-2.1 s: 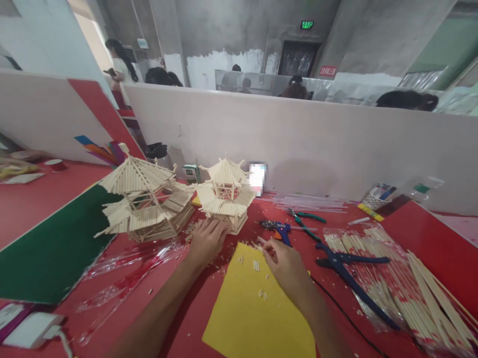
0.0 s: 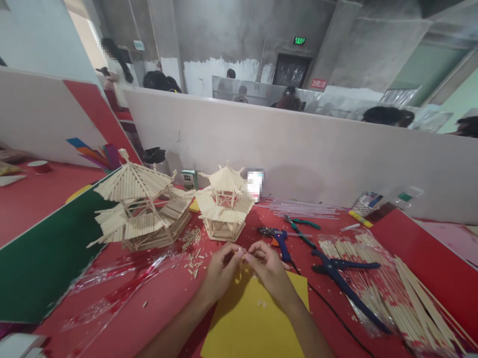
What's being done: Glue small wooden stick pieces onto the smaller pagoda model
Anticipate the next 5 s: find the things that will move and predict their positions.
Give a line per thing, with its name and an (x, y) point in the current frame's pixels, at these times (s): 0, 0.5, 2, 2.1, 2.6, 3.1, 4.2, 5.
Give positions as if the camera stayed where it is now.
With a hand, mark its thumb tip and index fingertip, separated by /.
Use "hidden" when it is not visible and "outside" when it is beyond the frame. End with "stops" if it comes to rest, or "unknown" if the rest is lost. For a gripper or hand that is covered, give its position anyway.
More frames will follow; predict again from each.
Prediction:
blue hot glue gun: (278, 237) (278, 236) (272, 246) (272, 246) (273, 245) (273, 244) (286, 238) (274, 233)
short wooden stick piece: (243, 253) (232, 249) (234, 251) (234, 251) (234, 250) (235, 252) (234, 251) (228, 245)
left hand: (243, 252)/(246, 258) (235, 252)/(233, 262) (234, 253)/(230, 265) (234, 254)/(230, 265) (234, 254)/(231, 264) (233, 255)/(233, 264) (232, 253)/(234, 258) (228, 251)/(226, 259)
right hand: (249, 254)/(251, 256) (276, 243)/(287, 252) (265, 250)/(265, 259) (264, 250)/(266, 260) (265, 249)/(267, 260) (266, 249)/(266, 259) (282, 258)/(283, 252) (272, 238)/(277, 240)

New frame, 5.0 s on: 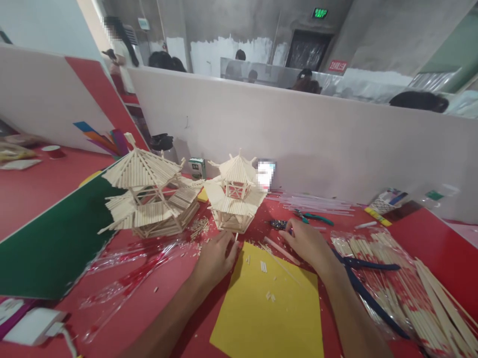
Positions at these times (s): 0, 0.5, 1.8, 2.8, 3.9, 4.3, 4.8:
blue hot glue gun: (285, 227) (296, 228) stops
left hand: (237, 243)/(234, 250) (239, 239)/(237, 244) (239, 237)/(234, 241) (239, 236)/(235, 240) (239, 234)/(235, 235) stops
right hand: (283, 233)/(287, 234) (257, 224)/(254, 222) (250, 222)/(248, 223) stops

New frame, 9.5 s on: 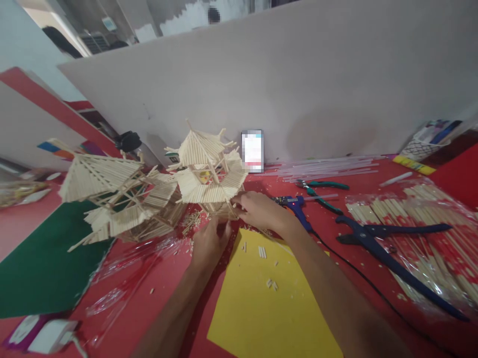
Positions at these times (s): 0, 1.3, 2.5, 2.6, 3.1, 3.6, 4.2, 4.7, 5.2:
blue hot glue gun: (295, 204) (295, 204) (294, 189) (295, 193) (273, 214) (266, 217) (261, 219) (261, 224) (260, 224)
right hand: (237, 210)/(233, 210) (243, 209)/(235, 207) (299, 198)/(298, 206) (296, 205)/(294, 204) (265, 223)/(262, 222) (256, 222)/(268, 226) (253, 224)/(263, 229) (253, 229)/(264, 231) (252, 230)/(265, 230)

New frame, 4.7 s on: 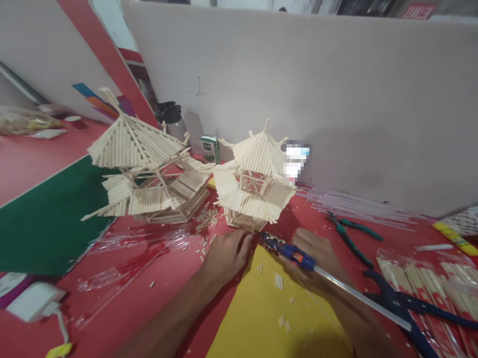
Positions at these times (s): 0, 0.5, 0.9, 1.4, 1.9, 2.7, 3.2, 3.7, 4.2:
blue hot glue gun: (293, 254) (292, 254) (293, 252) (295, 250) (295, 250) (306, 243) (312, 230) (298, 237) (299, 239)
right hand: (282, 256)/(293, 261) (282, 257)/(295, 262) (282, 254)/(295, 260) (283, 253)/(295, 261) (283, 252)/(296, 259) (298, 248)/(300, 253) (306, 243)/(298, 237) (292, 244)/(286, 242) (293, 246)/(293, 249)

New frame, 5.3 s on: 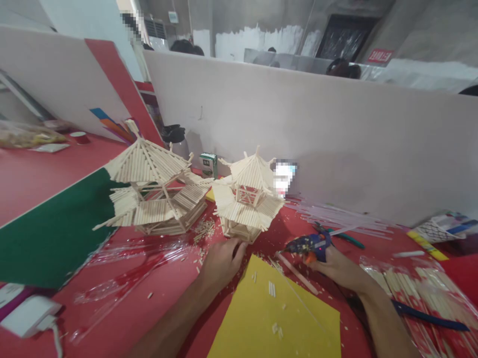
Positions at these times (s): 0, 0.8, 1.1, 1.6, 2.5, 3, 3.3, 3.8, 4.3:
smaller wooden pagoda model: (249, 197) (249, 197) (247, 200) (253, 211) (264, 210) (265, 212) stops
blue hot glue gun: (312, 246) (309, 244) (321, 251) (321, 251) (321, 251) hidden hidden hidden hidden
left hand: (244, 244)/(243, 249) (212, 231)/(216, 228) (216, 234)/(222, 223) (220, 237)/(226, 235) (237, 266)/(242, 256) (239, 272)/(246, 262) (241, 270)/(245, 264) stops
right hand: (304, 260)/(299, 248) (306, 247)/(312, 242) (271, 221)/(270, 208) (278, 217)/(274, 226) (288, 215)/(282, 212) (285, 217)/(280, 218) (285, 217)/(279, 220) (286, 214)/(283, 227) (284, 216)/(285, 231)

